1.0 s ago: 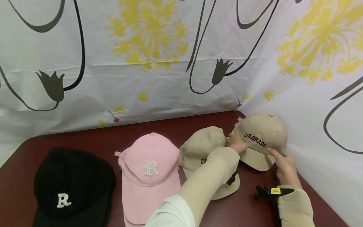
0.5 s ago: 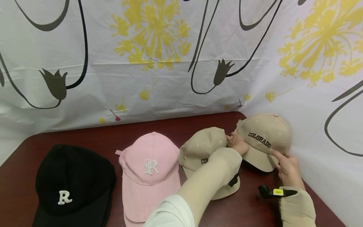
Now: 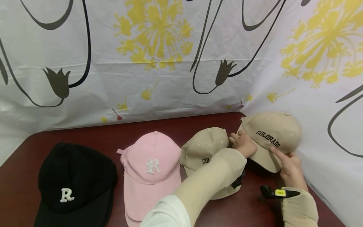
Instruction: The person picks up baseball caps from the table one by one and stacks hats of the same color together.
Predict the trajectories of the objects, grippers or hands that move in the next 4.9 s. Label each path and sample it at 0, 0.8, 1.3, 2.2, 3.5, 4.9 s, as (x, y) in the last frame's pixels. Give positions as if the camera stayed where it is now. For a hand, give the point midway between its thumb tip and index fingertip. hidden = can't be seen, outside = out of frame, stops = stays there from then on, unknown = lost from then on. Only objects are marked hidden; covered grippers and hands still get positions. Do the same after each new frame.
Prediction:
beige Colorado cap: (270, 138) (272, 131) (263, 127) (237, 129) (215, 155) hidden
left hand: (251, 142) (251, 138) (238, 134) (213, 137) (201, 174) unknown
right hand: (278, 146) (282, 137) (273, 134) (255, 132) (230, 151) unknown

